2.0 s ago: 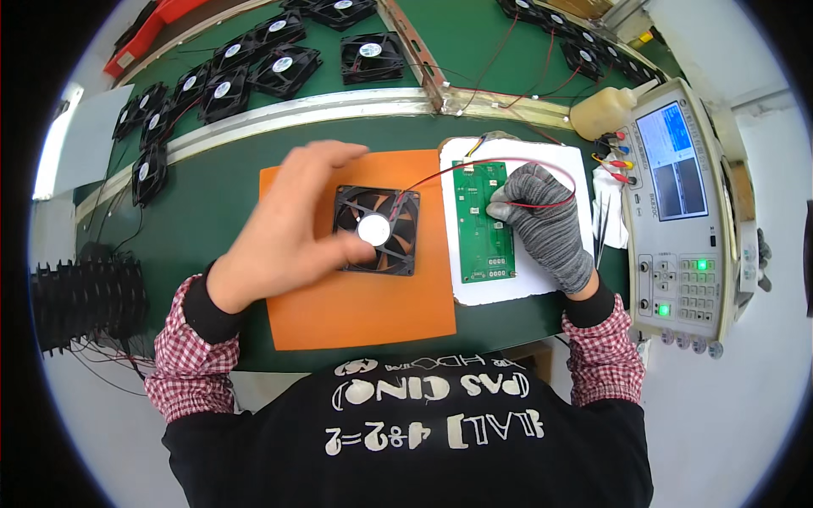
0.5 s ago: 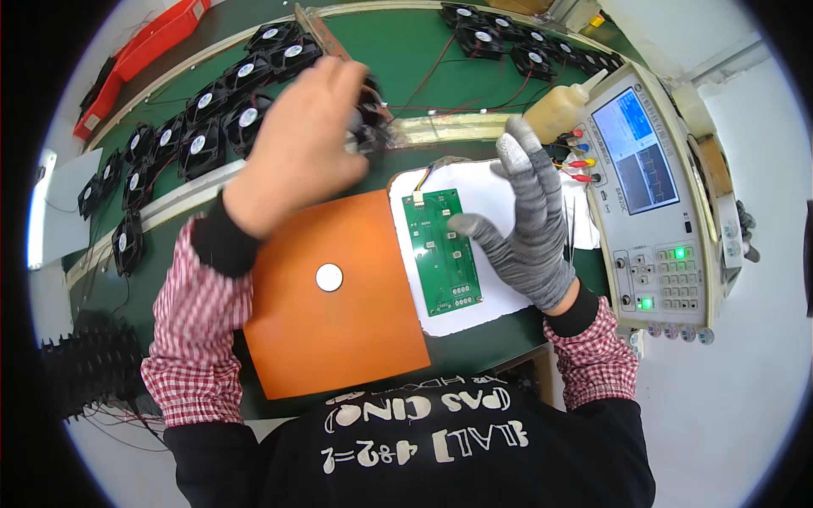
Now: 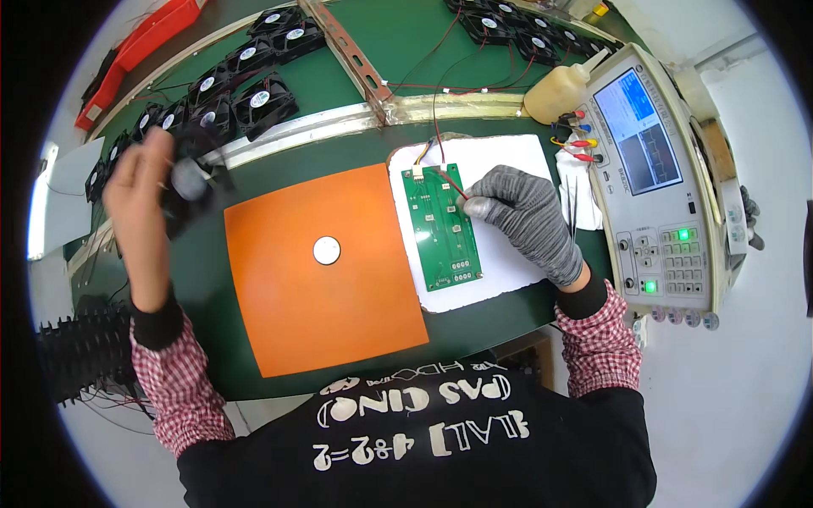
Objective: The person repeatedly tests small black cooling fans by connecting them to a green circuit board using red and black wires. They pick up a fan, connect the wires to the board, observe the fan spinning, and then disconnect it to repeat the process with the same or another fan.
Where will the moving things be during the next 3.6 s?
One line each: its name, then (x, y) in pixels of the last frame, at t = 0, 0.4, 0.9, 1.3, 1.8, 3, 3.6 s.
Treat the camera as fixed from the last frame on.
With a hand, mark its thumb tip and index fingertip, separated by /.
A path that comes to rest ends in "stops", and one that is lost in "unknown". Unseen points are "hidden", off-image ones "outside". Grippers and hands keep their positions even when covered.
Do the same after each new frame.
black cooling fan: (193, 182) (340, 249) (307, 441) (273, 362) outside stops
black cooling fan: (264, 104) (264, 104) (264, 104) (264, 104) (308, 105) (337, 251) (159, 443)
left hand: (160, 139)/(168, 154) (348, 303)/(333, 200) (295, 386)/(282, 344) (287, 377)/(221, 279) (331, 138)/(317, 62) (346, 289)/(345, 200) (185, 460)/(252, 466)
right hand: (472, 209)/(467, 202) (459, 210)/(455, 199) (453, 216)/(447, 207) (446, 216)/(437, 211) (471, 198)/(487, 151) (447, 218)/(458, 206) (445, 224)/(455, 210)

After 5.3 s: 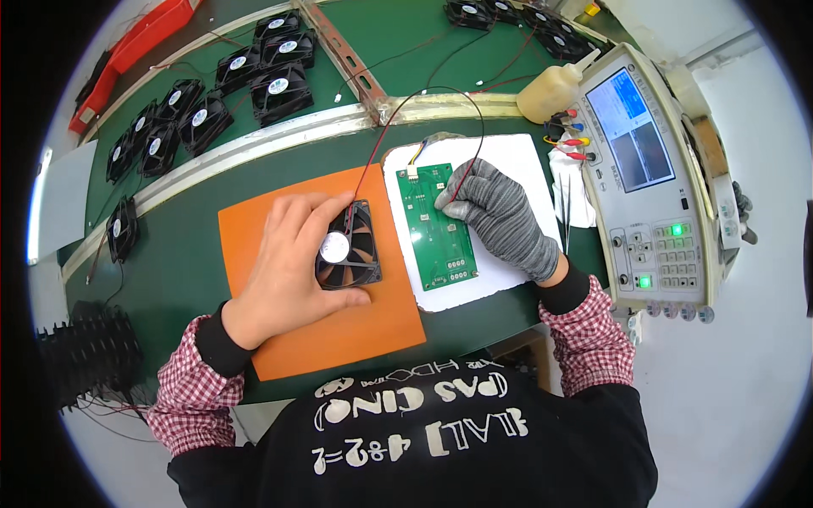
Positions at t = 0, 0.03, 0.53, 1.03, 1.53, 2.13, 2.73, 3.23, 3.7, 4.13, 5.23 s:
black cooling fan: (343, 246) (344, 247) (341, 251) (188, 436) (419, 138) (442, 10) stops
black cooling fan: (281, 93) (281, 93) (281, 93) (281, 93) (346, 206) (468, 383) (334, 232) (342, 244) (224, 435) (327, 363) (545, 14)
black cooling fan: (288, 51) (288, 51) (288, 51) (288, 51) (288, 51) (288, 51) (288, 51) (288, 51) (288, 51) (288, 51) (235, 195)
left hand: (354, 297)/(351, 198) (354, 296)/(351, 198) (352, 291)/(350, 199) (151, 393)/(296, 397) (377, 162)/(354, 71) (391, 383)/(392, 378) (293, 251)/(285, 232) (351, 294)/(351, 196) (238, 455)/(298, 400) (320, 364)/(241, 264) (204, 257)/(201, 251)
right hand: (449, 211)/(445, 200) (449, 212)/(444, 201) (448, 214)/(443, 203) (447, 217)/(445, 206) (451, 210)/(452, 201) (435, 274)/(416, 248) (443, 215)/(445, 199) (448, 216)/(455, 203) (443, 219)/(457, 207) (439, 219)/(451, 206) (451, 228)/(440, 208)

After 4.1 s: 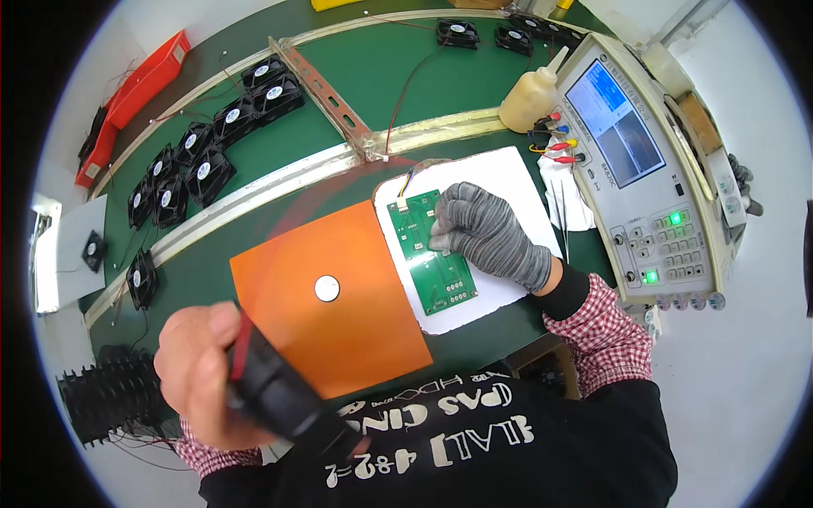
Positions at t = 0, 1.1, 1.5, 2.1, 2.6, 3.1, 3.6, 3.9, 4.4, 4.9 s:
black cooling fan: (290, 394) (496, 28) (496, 28) (496, 28) (496, 28) (496, 28) (496, 28) (496, 28) (496, 28) hidden
black cooling fan: (277, 97) (237, 251) (314, 284) (344, 293) (243, 473) (271, 364) (499, 17) stops
black cooling fan: (210, 175) (210, 175) (210, 175) (210, 175) (210, 175) (210, 175) (297, 132) (394, 298) (307, 253) (341, 289)
left hand: (322, 392)/(243, 317) (220, 304)/(216, 299) (272, 314)/(278, 309) (361, 329)/(342, 246) (241, 482)/(290, 453) (241, 351)/(156, 314) (298, 152)/(290, 145) (331, 323)/(339, 322) (300, 306)/(303, 295) (350, 318)/(329, 242)
right hand: (437, 244)/(447, 231) (444, 254)/(430, 237) (446, 233)/(444, 224) (444, 243)/(441, 234) (446, 243)/(440, 231) (439, 241)/(438, 233) (449, 224)/(446, 199) (433, 287)/(407, 222) (445, 231)/(441, 219) (434, 240)/(434, 225)

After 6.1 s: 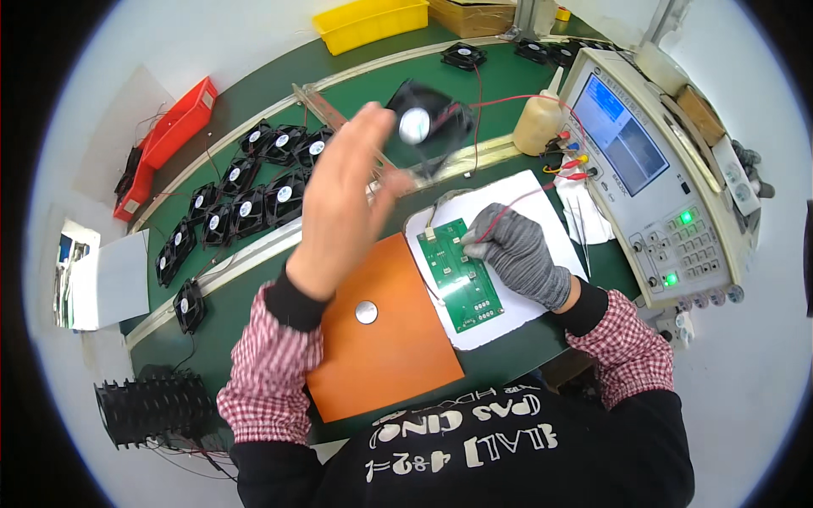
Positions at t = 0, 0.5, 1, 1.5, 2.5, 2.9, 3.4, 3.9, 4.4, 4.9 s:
black cooling fan: (426, 127) (444, 62) (444, 62) (444, 62) (444, 62) hidden hidden hidden hidden hidden
black cooling fan: (315, 149) (383, 243) (267, 273) (379, 306) (379, 413) (466, 54) stops
black cooling fan: (287, 197) (287, 197) (287, 197) (287, 197) (287, 197) (324, 174) (362, 358) (362, 309) (369, 417) (284, 426)
left hand: (404, 190)/(379, 126) (396, 284)/(398, 280) (282, 281)/(274, 304) (393, 340)/(374, 260) (367, 406)/(336, 410) (349, 197)/(325, 139) (357, 367)/(385, 353) (335, 302)/(351, 269) (371, 403)/(319, 378) (271, 425)/(317, 406)
right hand: (467, 250)/(470, 240) (454, 286)/(447, 218) (465, 262)/(455, 255) (466, 264)/(462, 257) (459, 269)/(458, 259) (465, 247)/(464, 223) (471, 295)/(447, 284) (467, 263)/(465, 254) (461, 268)/(459, 261) (458, 271)/(454, 260)

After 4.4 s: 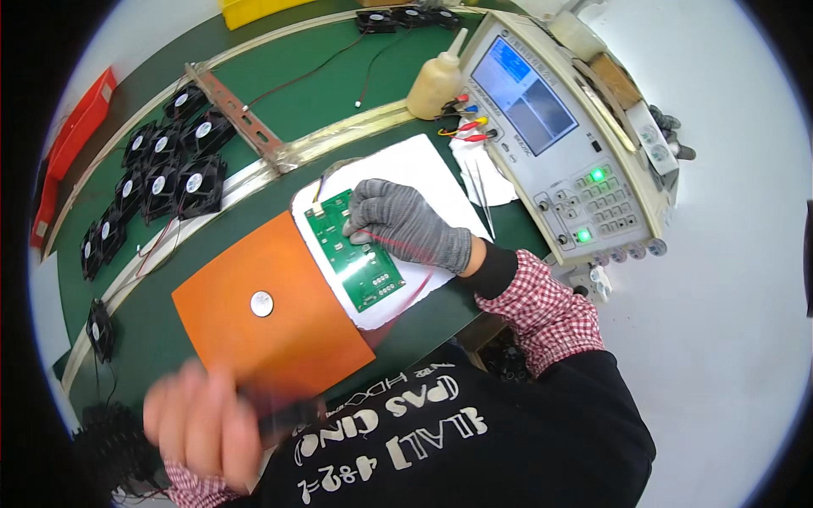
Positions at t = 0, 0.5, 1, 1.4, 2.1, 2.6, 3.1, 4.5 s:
black cooling fan: (273, 413) (192, 434) (269, 213) (409, 38) stops
black cooling fan: (199, 187) (199, 187) (219, 187) (240, 188) (261, 296) (273, 297) (256, 476) (356, 31)
black cooling fan: (207, 135) (207, 135) (207, 135) (207, 135) (207, 135) (207, 135) (207, 135) (293, 344)
left hand: (278, 396)/(214, 376) (180, 436)/(221, 408) (266, 242)/(185, 152) (244, 240)/(234, 233) (225, 330)/(221, 323) (302, 332)/(264, 249) (262, 471)/(241, 443) (285, 343)/(296, 273)
right hand: (357, 241)/(355, 233) (354, 244)/(349, 233) (359, 241)/(358, 230) (359, 231)/(354, 180) (365, 230)/(359, 221) (364, 239)/(352, 231) (361, 239)/(357, 230) (364, 265)/(336, 243)

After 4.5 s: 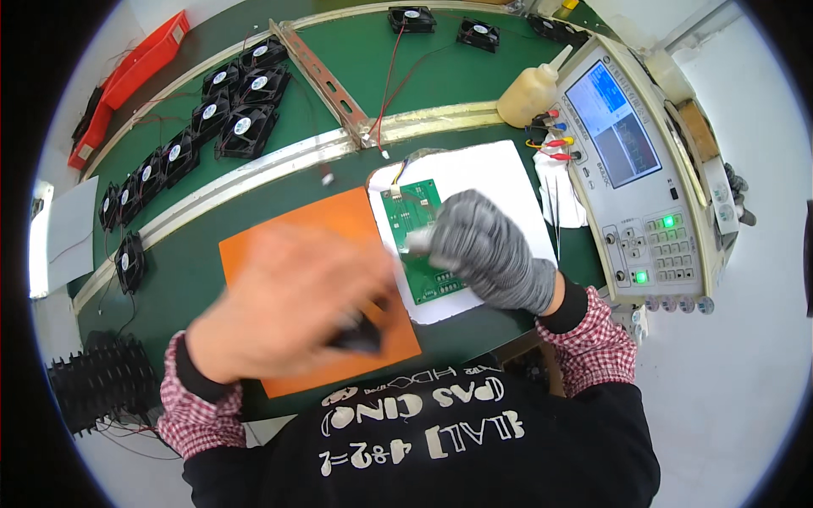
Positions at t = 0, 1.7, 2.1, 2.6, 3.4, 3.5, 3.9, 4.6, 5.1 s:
black cooling fan: (353, 324) (229, 429) (306, 381) (459, 31) stops
black cooling fan: (245, 130) (245, 130) (245, 130) (288, 115) (312, 266) (327, 268) (335, 265) (230, 395) (277, 396)
left hand: (339, 319)/(375, 252) (181, 430)/(316, 422) (332, 410)/(231, 365) (300, 137)/(287, 136) (296, 263)/(290, 238) (326, 288)/(311, 236) (345, 311)/(336, 217) (166, 350)/(286, 380) (249, 345)/(175, 338)
right hand: (437, 257)/(417, 229) (432, 232)/(431, 221) (429, 231)/(430, 224) (433, 223)/(440, 186) (442, 226)/(436, 210) (440, 221)/(432, 208) (445, 230)/(428, 222) (434, 227)/(425, 223) (428, 227)/(423, 217)

